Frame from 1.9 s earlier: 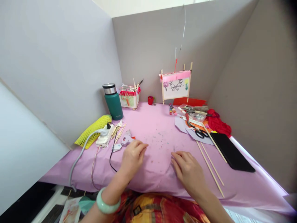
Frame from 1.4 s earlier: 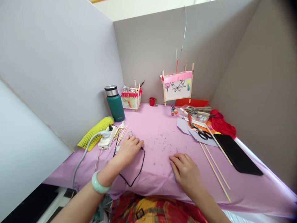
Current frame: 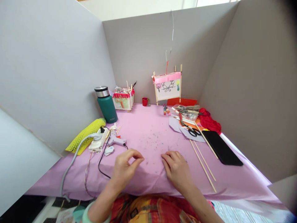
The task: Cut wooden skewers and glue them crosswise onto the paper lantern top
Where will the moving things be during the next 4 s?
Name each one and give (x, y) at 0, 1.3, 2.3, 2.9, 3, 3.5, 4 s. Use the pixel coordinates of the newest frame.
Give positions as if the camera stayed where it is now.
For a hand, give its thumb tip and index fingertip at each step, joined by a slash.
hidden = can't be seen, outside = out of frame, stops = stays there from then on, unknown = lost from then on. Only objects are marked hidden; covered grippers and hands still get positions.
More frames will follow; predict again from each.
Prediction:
left hand: (140, 157)/(141, 158) (154, 162)/(156, 152) (149, 160)/(150, 160) (150, 161)/(151, 160) (151, 161)/(151, 160) (151, 161)/(152, 160) (151, 164)/(155, 161)
right hand: (164, 159)/(161, 157) (160, 151)/(158, 155) (156, 162)/(154, 167) (155, 162)/(154, 167) (155, 163)/(155, 168) (156, 161)/(152, 162) (156, 160)/(154, 164)

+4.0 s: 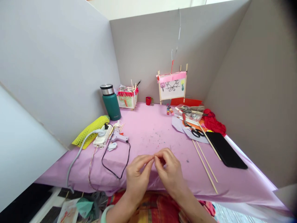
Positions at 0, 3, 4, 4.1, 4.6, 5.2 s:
paper lantern with colorful butterfly drawing and crossed skewers: hidden outside outside (20, 212) (165, 129) (170, 126)
left hand: (153, 161)/(156, 158) (57, 209)/(57, 212) (15, 221)/outside (18, 203)/(15, 213) (165, 114)/(163, 115) (149, 119)/(148, 119)
right hand: (157, 157)/(155, 161) (125, 206)/(122, 211) (131, 200)/(128, 205) (133, 200)/(131, 205) (137, 204)/(140, 202) (168, 175)/(162, 174)

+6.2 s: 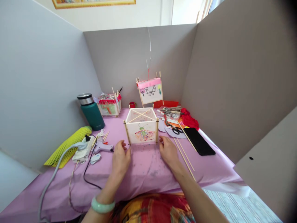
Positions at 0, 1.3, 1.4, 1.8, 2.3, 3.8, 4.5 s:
left hand: (128, 148)/(127, 142) (138, 160)/(139, 161) (138, 160)/(139, 161) (138, 160)/(139, 161) (138, 160)/(139, 161) (138, 160)/(139, 162) (132, 146)/(124, 138)

